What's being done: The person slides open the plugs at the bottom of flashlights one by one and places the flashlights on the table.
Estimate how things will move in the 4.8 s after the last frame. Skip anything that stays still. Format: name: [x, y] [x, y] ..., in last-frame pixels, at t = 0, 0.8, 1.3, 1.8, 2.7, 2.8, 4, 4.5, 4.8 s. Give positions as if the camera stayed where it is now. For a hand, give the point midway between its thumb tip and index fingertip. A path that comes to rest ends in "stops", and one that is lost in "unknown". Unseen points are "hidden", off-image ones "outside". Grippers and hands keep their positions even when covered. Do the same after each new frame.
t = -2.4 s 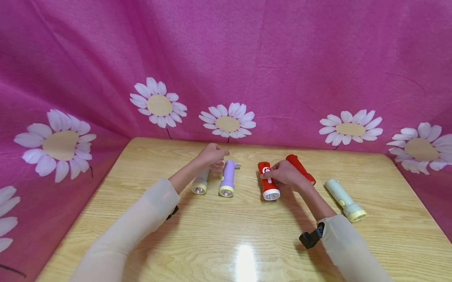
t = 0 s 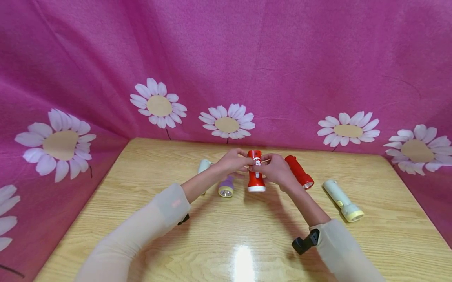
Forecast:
left hand: [254, 159] [253, 158] [253, 155] [253, 154] [253, 145] stops

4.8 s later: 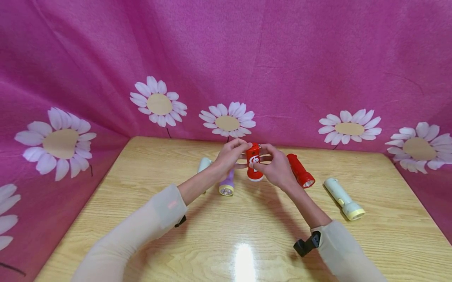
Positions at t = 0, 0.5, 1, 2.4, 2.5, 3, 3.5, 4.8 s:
red flashlight with white rim and logo: [254, 162] [254, 164] [253, 164] [254, 167] [254, 167] [256, 167] [255, 168] [258, 172]
left hand: [252, 146] [252, 147] [252, 147] [254, 150] [255, 151] [256, 153] [256, 152] [258, 160]
right hand: [254, 156] [254, 157] [254, 159] [253, 160] [254, 160] [256, 161] [257, 161] [260, 163]

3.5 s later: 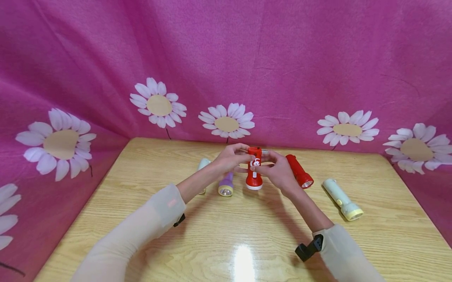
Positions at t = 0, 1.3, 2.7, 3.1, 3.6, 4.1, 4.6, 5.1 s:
left hand: [255, 153] [257, 160] [256, 165] [256, 167] stops

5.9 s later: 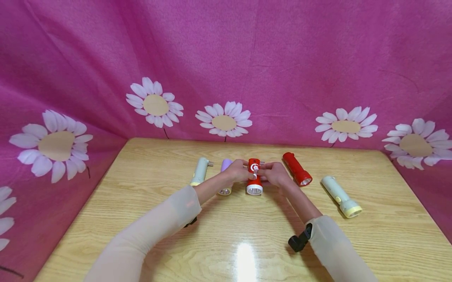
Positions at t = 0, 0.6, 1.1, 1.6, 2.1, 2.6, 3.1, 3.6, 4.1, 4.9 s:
right hand: [258, 168] [258, 169] [257, 169] [258, 169] [259, 169] [258, 169] [258, 169] [259, 168] [265, 164] [278, 153]

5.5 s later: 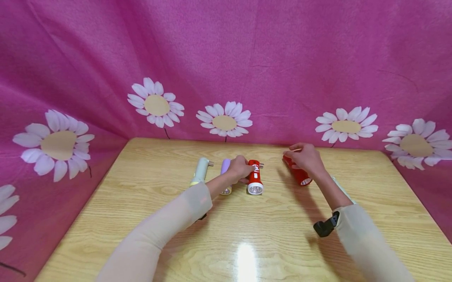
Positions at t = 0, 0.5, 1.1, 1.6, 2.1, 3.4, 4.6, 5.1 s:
right hand: [287, 151] [294, 151] [299, 154] [298, 157] [295, 159] [295, 164] [291, 159] [289, 157]

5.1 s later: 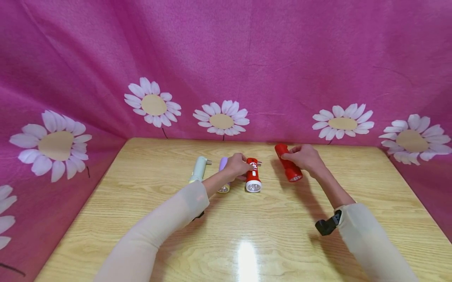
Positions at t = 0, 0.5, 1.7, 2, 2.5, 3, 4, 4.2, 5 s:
plain red flashlight: [288, 162] [288, 160] [284, 155] [283, 155] [281, 156] stops
left hand: [252, 164] [252, 162] [256, 149] [260, 147] [269, 143] [274, 144] stops
right hand: [286, 155] [285, 153] [283, 148] stops

